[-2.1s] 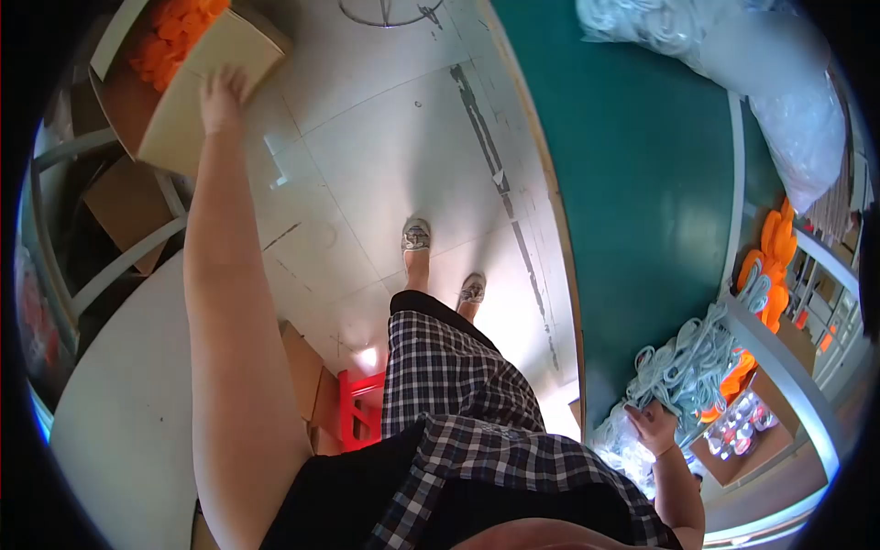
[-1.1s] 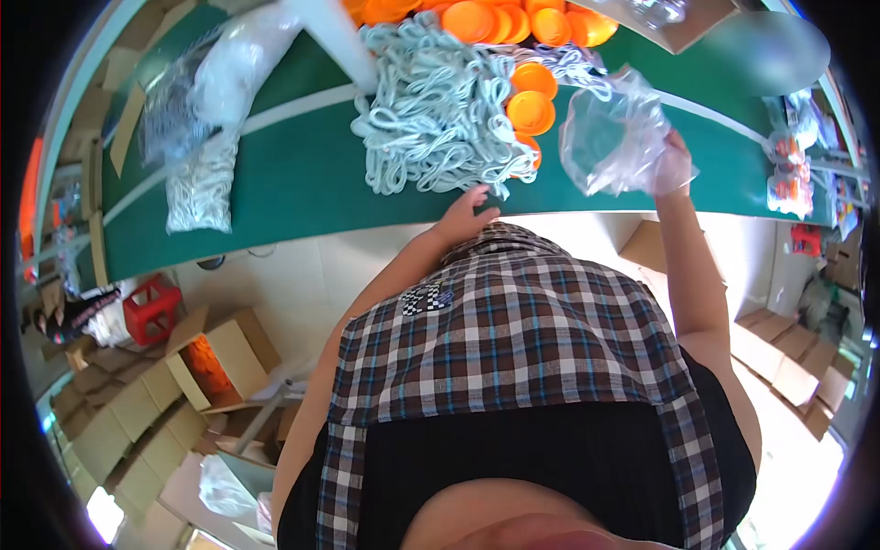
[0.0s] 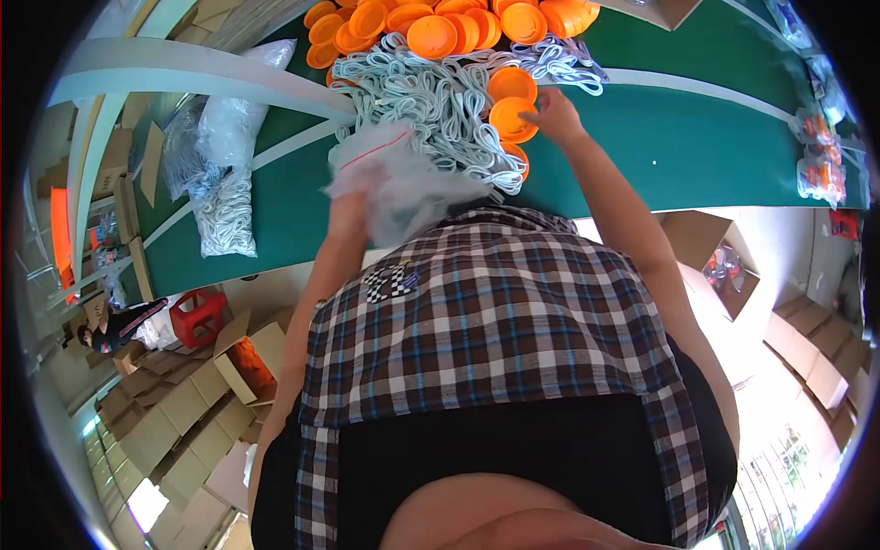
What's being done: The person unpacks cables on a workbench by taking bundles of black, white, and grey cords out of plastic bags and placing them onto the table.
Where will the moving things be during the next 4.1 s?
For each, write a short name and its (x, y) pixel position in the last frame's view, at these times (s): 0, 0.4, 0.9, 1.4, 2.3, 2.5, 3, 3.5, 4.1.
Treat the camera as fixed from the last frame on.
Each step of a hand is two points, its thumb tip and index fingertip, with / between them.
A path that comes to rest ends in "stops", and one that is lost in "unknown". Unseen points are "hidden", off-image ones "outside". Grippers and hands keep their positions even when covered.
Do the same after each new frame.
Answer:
empty clear zip bag: (392, 179) (323, 236) (331, 210) (304, 250) (335, 264) (335, 263) (349, 179) (595, 157) (594, 187)
orange plastic lid: (513, 120) (527, 111) (488, 52) hidden hidden hidden hidden hidden hidden
orange plastic lid: (512, 87) (516, 92) (477, 40) hidden hidden hidden hidden hidden hidden
orange plastic lid: (514, 162) (514, 162) (514, 162) (514, 162) (486, 114) (454, 48) hidden hidden hidden
left hand: (374, 177)/(379, 164) (313, 241)/(314, 224) (318, 203)/(324, 189) (300, 253)/(306, 248) (328, 273)/(328, 261) (323, 266)/(325, 256) (328, 175)/(335, 163) (503, 174)/(507, 135) (488, 177)/(495, 147)
right hand: (520, 117)/(533, 95) (523, 99)/(537, 92) (493, 49)/(492, 61) (521, 121)/(530, 118) (501, 108)/(488, 91) (468, 47)/(463, 29) (393, 131)/(384, 98) (588, 164)/(588, 155) (593, 198)/(603, 185)

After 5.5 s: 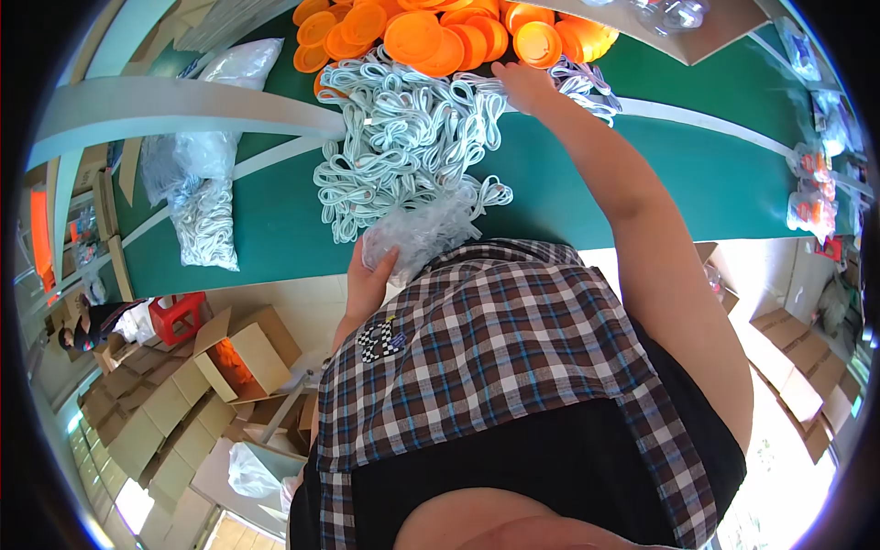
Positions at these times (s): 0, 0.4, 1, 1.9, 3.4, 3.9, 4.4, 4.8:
empty clear zip bag: (419, 231) (448, 219) (454, 211) (316, 154) hidden hidden hidden hidden
clear zip bag for black cables: hidden hidden hidden hidden (144, 184) (142, 264) (169, 273) (161, 282)
bunch of black cables: hidden hidden hidden hidden (144, 183) (141, 263) (170, 273) (164, 284)
small bundle of white cables: (492, 87) (601, 83) (678, 134) stops
left hand: (393, 253)/(383, 231) (417, 240)/(404, 215) (423, 228)/(407, 202) (297, 198)/(265, 187) (192, 266)/(182, 264) (183, 289)/(185, 281) (158, 276)/(165, 268) (141, 308)/(137, 294)
right hand: (517, 90)/(503, 72) (590, 99)/(597, 78) (548, 140)/(552, 122) (471, 220)/(463, 205) (156, 192)/(149, 185) (147, 256)/(145, 259) (189, 291)/(184, 294) (226, 300)/(217, 297)

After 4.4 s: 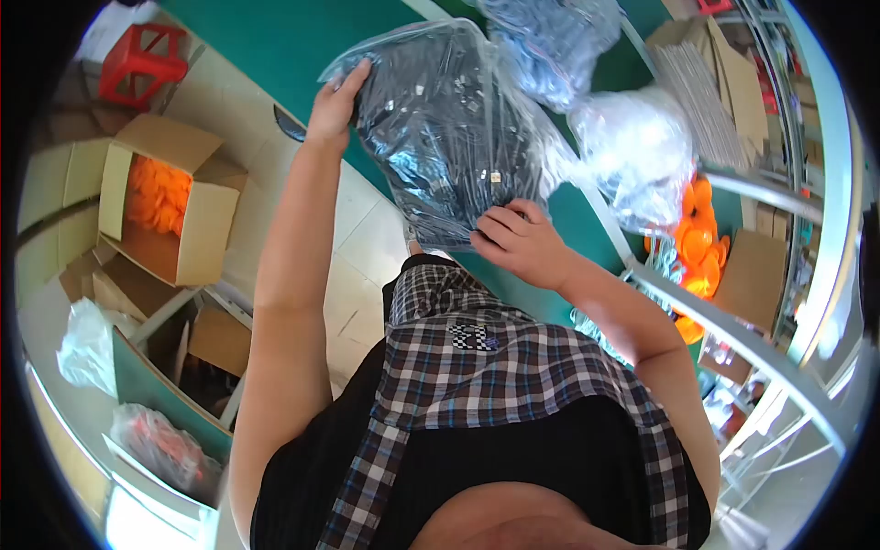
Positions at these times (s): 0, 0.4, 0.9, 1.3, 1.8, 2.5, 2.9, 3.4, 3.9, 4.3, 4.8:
clear zip bag for black cables: (443, 131) (610, 275) (662, 422) (657, 409) (655, 388) (658, 386) (656, 386) (657, 387) (656, 387) (655, 387) (671, 405)
bunch of black cables: (447, 135) (607, 282) (657, 426) (656, 411) (653, 391) (657, 388) (655, 389) (655, 390) (655, 390) (654, 390) (669, 408)
left hand: (365, 66)/(372, 70) (593, 275)/(605, 235) (677, 440)/(687, 433) (648, 398)/(654, 391) (653, 368)/(647, 364) (655, 367)/(652, 366) (651, 365)/(648, 363) (656, 369)/(652, 369) (654, 368)/(650, 367) (648, 352)/(643, 349) (653, 368)/(650, 362)
right hand: (492, 240)/(481, 231) (585, 352)/(585, 343) (624, 430)/(630, 425) (663, 419)/(667, 415) (660, 372)/(656, 367) (659, 372)/(661, 369) (658, 373)/(660, 371) (656, 370)/(659, 368) (657, 372)/(659, 371) (665, 386)/(666, 385) (685, 390)/(687, 389)

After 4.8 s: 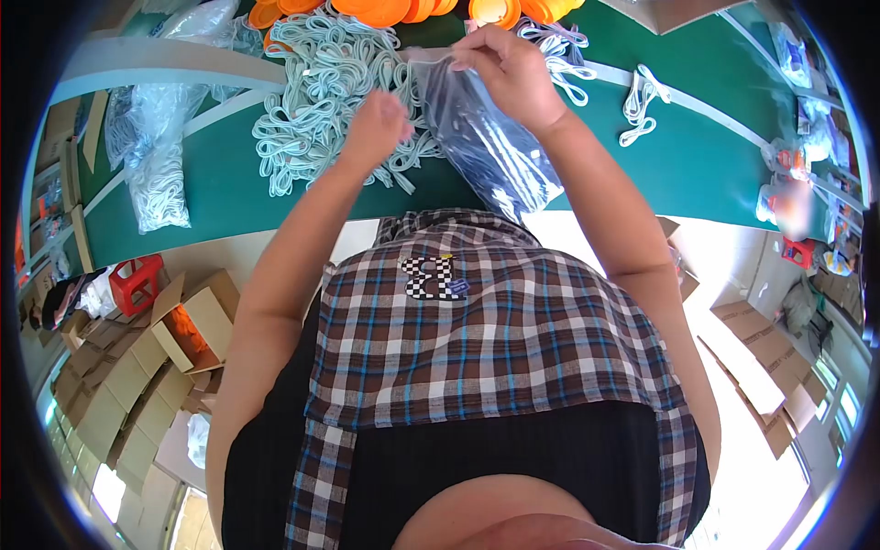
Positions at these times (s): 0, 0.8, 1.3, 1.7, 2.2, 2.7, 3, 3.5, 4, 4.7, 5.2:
clear zip bag for black cables: (484, 135) (503, 116) (504, 112) (510, 110) (512, 108) (506, 105) (512, 110) (529, 125) (563, 117) (464, 118) (471, 109)
bunch of black cables: (488, 144) (494, 128) (491, 128) (491, 126) (491, 120) (487, 112) (491, 112) (486, 91) (481, 64) (458, 85) (458, 73)
bunch of white and grey cables: (564, 58) (579, 48) (674, 70) stops
coiled white cable: hidden hidden (574, 25) (603, 43) (624, 52) stops
coiled white cable: hidden (589, 110) (600, 111) (600, 111) (648, 99) hidden hidden hidden hidden hidden hidden
left hand: (410, 120)/(406, 116) (478, 188)/(454, 174) (487, 181)/(462, 172) (499, 194)/(480, 188) (483, 172)/(466, 167) (482, 200)/(465, 193) (481, 207)/(477, 218) (459, 157)/(456, 175) (418, 136)/(417, 160) (420, 191)/(402, 204) (436, 166)/(427, 177)
right hand: (472, 78)/(466, 73) (558, 75)/(546, 53) (629, 64)/(619, 44) (628, 62)/(622, 52) (624, 93)/(612, 70) (559, 145)/(570, 122) (557, 131)/(556, 134) (594, 115)/(582, 123) (632, 116)/(618, 105) (517, 159)/(512, 170) (529, 144)/(521, 146)

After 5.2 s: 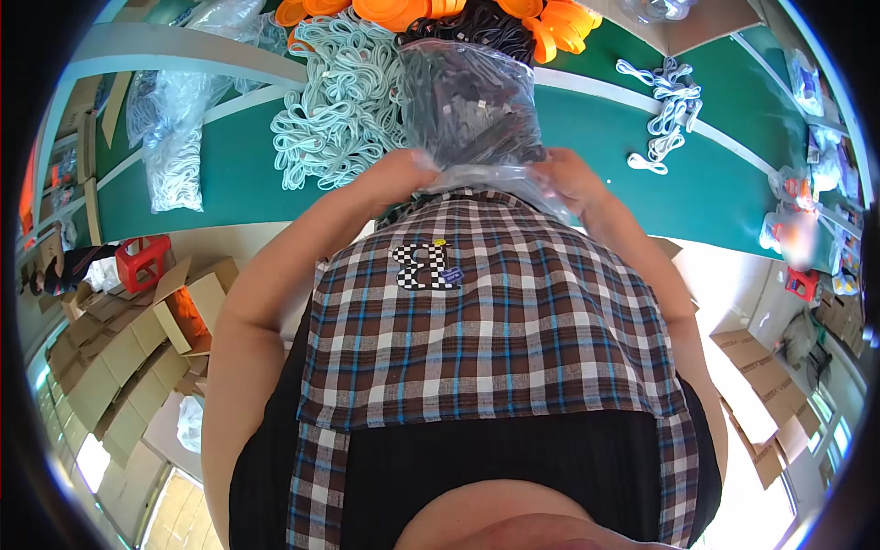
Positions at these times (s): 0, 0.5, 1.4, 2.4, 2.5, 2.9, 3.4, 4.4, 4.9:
clear zip bag for black cables: (474, 121) (483, 166) (316, 186) (174, 186) (151, 135) (211, 66) stops
bunch of black cables: (470, 85) (470, 73) (469, 104) (469, 104) (469, 104) (473, 100) (474, 100) (465, 87) (467, 112)
left hand: (441, 173)/(432, 183) (433, 179)/(437, 174) (255, 184)/(265, 174) (128, 201)/(127, 189) (109, 162)/(110, 151) (244, 96)/(246, 95) (442, 16)/(421, 28) (444, 23)/(441, 17) (429, 134)/(459, 102)
right hand: (531, 157)/(524, 159) (545, 160)/(538, 159) (548, 203)/(565, 183) (533, 150)/(552, 134) (530, 138)/(548, 125) (513, 56)/(533, 69) (507, 16)/(521, 29) (469, 16)/(464, 8) (498, 123)/(465, 117)

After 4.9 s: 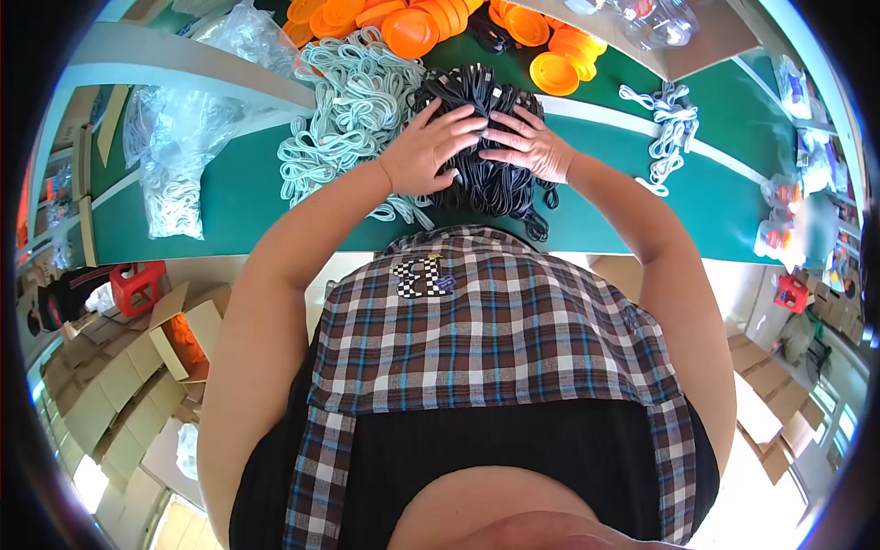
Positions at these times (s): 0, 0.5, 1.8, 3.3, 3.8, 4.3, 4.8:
bunch of black cables: (484, 144) (486, 151) (489, 145) (470, 134) stops
cluster of orange lids: (561, 58) (561, 58) (561, 58) (561, 58) (561, 58) (520, 29) (524, 39)
left hand: (448, 167)/(482, 136) (456, 133)/(495, 101) (455, 194)/(472, 157) (430, 203)/(429, 201) (409, 228)/(413, 225) (405, 252)/(408, 247) (405, 248)/(406, 243)
right hand: (513, 155)/(483, 149) (515, 138)/(489, 105) (534, 168)/(559, 137) (534, 193)/(551, 160) (575, 114)/(594, 91) (508, 29)/(565, 34) (625, 74)/(637, 87)

